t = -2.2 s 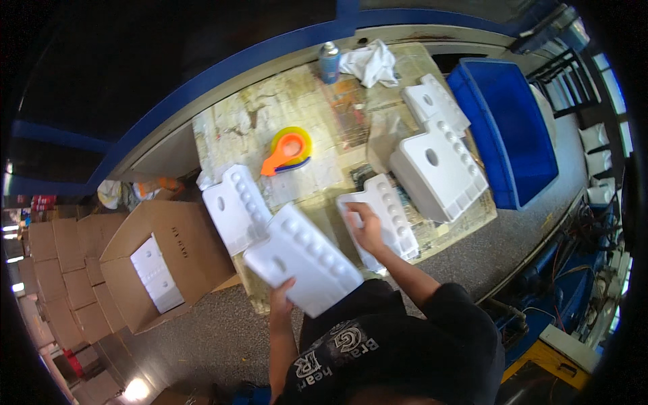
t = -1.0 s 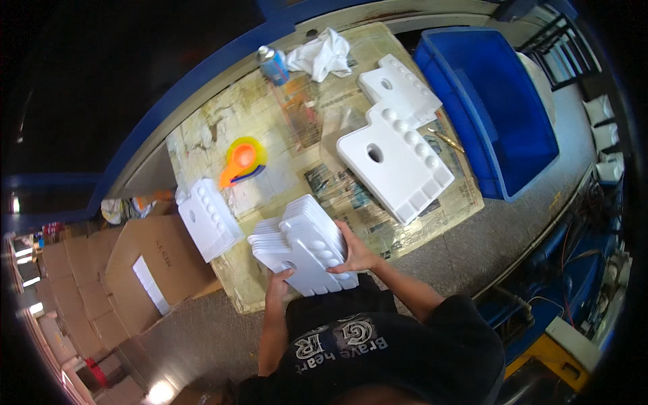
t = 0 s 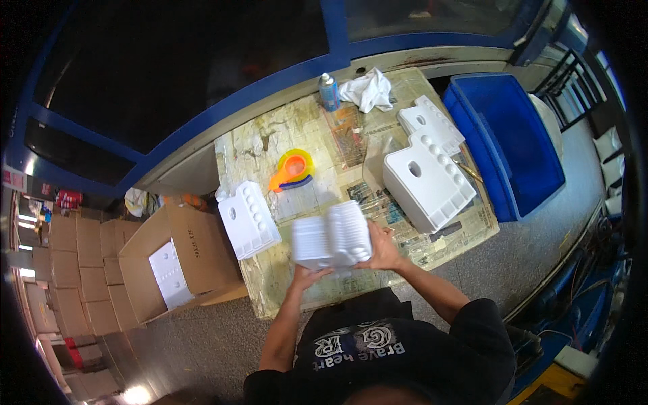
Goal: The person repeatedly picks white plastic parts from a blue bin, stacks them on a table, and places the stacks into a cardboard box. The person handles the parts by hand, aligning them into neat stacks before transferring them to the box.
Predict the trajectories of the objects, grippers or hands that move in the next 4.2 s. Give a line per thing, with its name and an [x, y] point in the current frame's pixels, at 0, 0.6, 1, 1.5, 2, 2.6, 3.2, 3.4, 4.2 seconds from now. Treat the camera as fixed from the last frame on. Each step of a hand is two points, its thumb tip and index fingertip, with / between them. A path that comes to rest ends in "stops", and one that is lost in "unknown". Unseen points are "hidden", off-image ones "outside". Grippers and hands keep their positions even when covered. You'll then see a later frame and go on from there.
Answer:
stack of white plastic palettes: [330, 238] [275, 303] [274, 298] [281, 297] [276, 297] [277, 292] [269, 303] [269, 304] [288, 291]
left hand: [331, 270]/[322, 252] [272, 307]/[287, 279] [270, 305]/[288, 277] [266, 304]/[290, 276] [261, 302]/[287, 274] [265, 296]/[291, 272] unknown
right hand: [351, 265]/[363, 217] [301, 318]/[288, 293] [304, 311]/[289, 291] [314, 316]/[296, 316] [301, 327]/[294, 316] [302, 318]/[289, 294] [320, 308]/[303, 287] [321, 307]/[303, 303] [318, 320]/[312, 308]

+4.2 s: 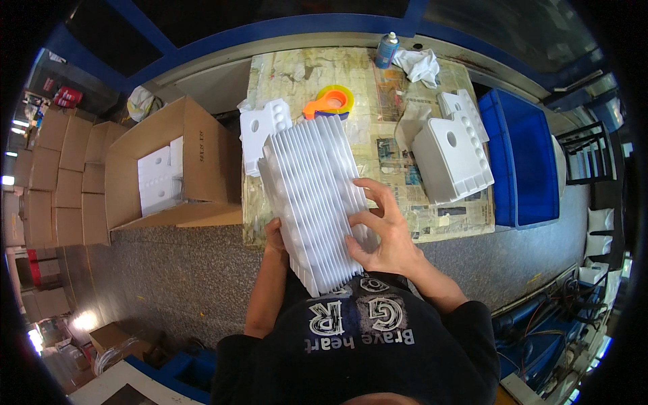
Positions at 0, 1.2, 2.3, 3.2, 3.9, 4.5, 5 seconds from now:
stack of white plastic palettes: [317, 206] [329, 196] [270, 216] stops
stack of white plastic palettes: [453, 159] [453, 159] [453, 159] [450, 156] [410, 169] [357, 221] [366, 222]
left hand: [274, 219]/[302, 194] [275, 218]/[298, 198] [228, 297]/[229, 289] [449, 153]/[430, 149] [383, 184]/[384, 179] [337, 231]/[348, 212] [342, 231]/[354, 210]
right hand: [352, 240]/[353, 223] [341, 226]/[385, 167] [283, 227]/[295, 214] [470, 153]/[477, 139] [455, 206]/[469, 163] [423, 233]/[421, 206] [427, 240]/[432, 213]

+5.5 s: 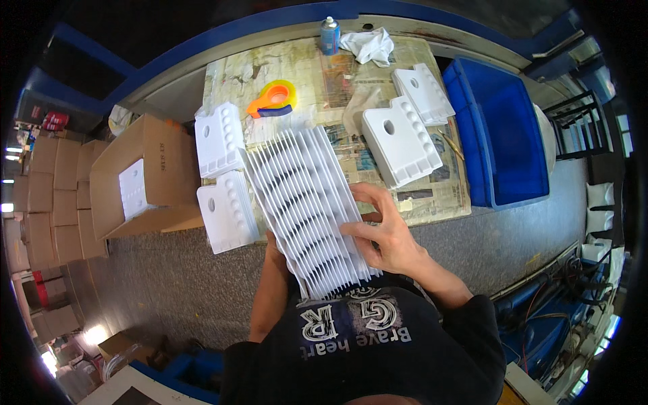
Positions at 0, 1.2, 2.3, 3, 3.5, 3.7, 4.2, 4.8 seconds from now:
stack of white plastic palettes: [312, 213] [318, 206] [328, 202] [326, 203] [327, 204] [326, 203] [325, 202] [341, 202]
right hand: [359, 235]/[344, 229] [357, 231]/[345, 218] [374, 216]/[373, 195] [369, 231]/[365, 219] [363, 229]/[360, 215] [365, 232]/[353, 219] [358, 235]/[357, 223] [346, 216]/[375, 171]

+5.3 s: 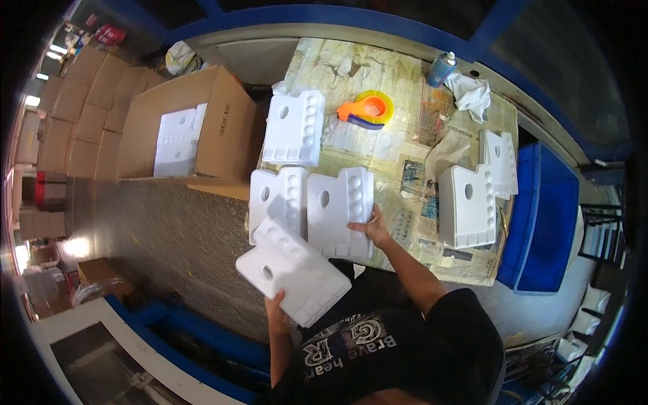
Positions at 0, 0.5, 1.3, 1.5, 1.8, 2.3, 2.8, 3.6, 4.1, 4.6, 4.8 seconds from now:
stack of white plastic palettes: [340, 213] [333, 211] [322, 209] stops
stack of white plastic palettes: [468, 207] [468, 207] [457, 202] [448, 202] [421, 235] [397, 260] [401, 261] [418, 262] [425, 262] [426, 263] [433, 264]
stack of white plastic palettes: [294, 271] [362, 214] hidden hidden hidden hidden hidden hidden hidden hidden hidden
left hand: [283, 292]/[279, 277] [343, 228]/[338, 209] [442, 209]/[434, 205] [415, 212]/[413, 208] [381, 225]/[387, 211] [361, 250]/[376, 229] [356, 253]/[374, 229] [360, 249]/[382, 221] stops
right hand: [349, 226]/[364, 203] [410, 219]/[402, 212] [468, 216]/[480, 207] [463, 238]/[486, 212] [469, 271]/[475, 235] [437, 294]/[445, 264] [440, 290]/[436, 286] [439, 293]/[443, 284] [439, 301]/[442, 290] [436, 301]/[446, 286] [432, 290]/[480, 256]

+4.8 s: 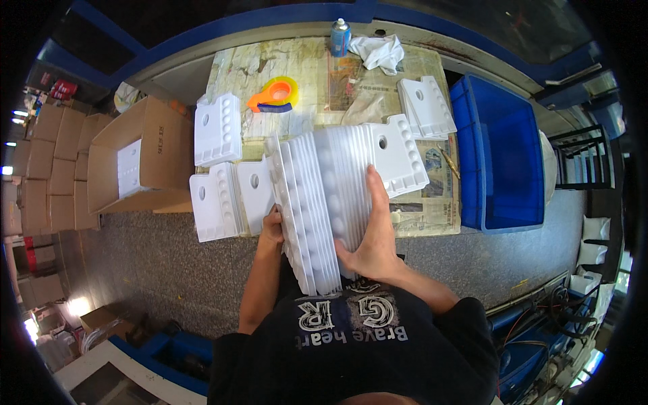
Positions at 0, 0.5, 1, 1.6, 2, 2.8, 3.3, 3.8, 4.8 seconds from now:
stack of white plastic palettes: [329, 206] [323, 207] [322, 157] [325, 160] stops
stack of white plastic palettes: [398, 156] [398, 156] [398, 156] [398, 156] [384, 159] [349, 171] [308, 211] [314, 218] [319, 216]
stack of white plastic palettes: hidden hidden [261, 255] [334, 171] hidden hidden hidden hidden hidden
left hand: [273, 214]/[301, 186] [279, 231]/[285, 212] [251, 278]/[251, 266] [322, 182]/[313, 173] [373, 161]/[360, 159] [321, 183]/[320, 176] [297, 212]/[307, 195] [292, 223]/[307, 204] [287, 218]/[309, 198]
right hand: [340, 235]/[370, 181] [329, 222]/[371, 162] [333, 171]/[345, 140] [388, 164]/[371, 166] [398, 164]/[413, 156] [389, 198]/[402, 165] [358, 232]/[353, 201] [354, 235]/[348, 217] [348, 246]/[348, 237]

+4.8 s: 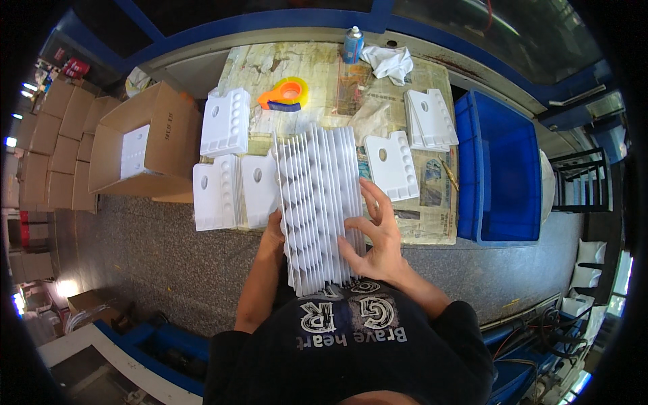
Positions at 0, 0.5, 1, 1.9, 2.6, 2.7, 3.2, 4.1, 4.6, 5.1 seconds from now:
stack of white plastic palettes: [320, 210] [326, 207] [325, 205] [370, 191] [335, 95] [337, 97] [339, 92] stops
stack of white plastic palettes: hidden hidden hidden hidden [270, 262] [273, 259] [377, 170] [398, 191] [430, 128] [422, 128]
left hand: [288, 211]/[310, 195] [286, 207]/[311, 192] [286, 204]/[312, 189] [296, 213]/[302, 193] [260, 276]/[260, 265] [263, 272]/[261, 262] [370, 177]/[358, 172] [383, 183]/[379, 164] [429, 135]/[412, 132] [421, 122]/[407, 133]
right hand: [347, 238]/[347, 230] [351, 236]/[336, 226] [336, 241]/[340, 225] [369, 206]/[399, 176] [344, 95]/[348, 95] [345, 97]/[354, 96] [408, 166]/[405, 171] [405, 194]/[412, 180] [437, 134]/[441, 130] [430, 125]/[441, 131]

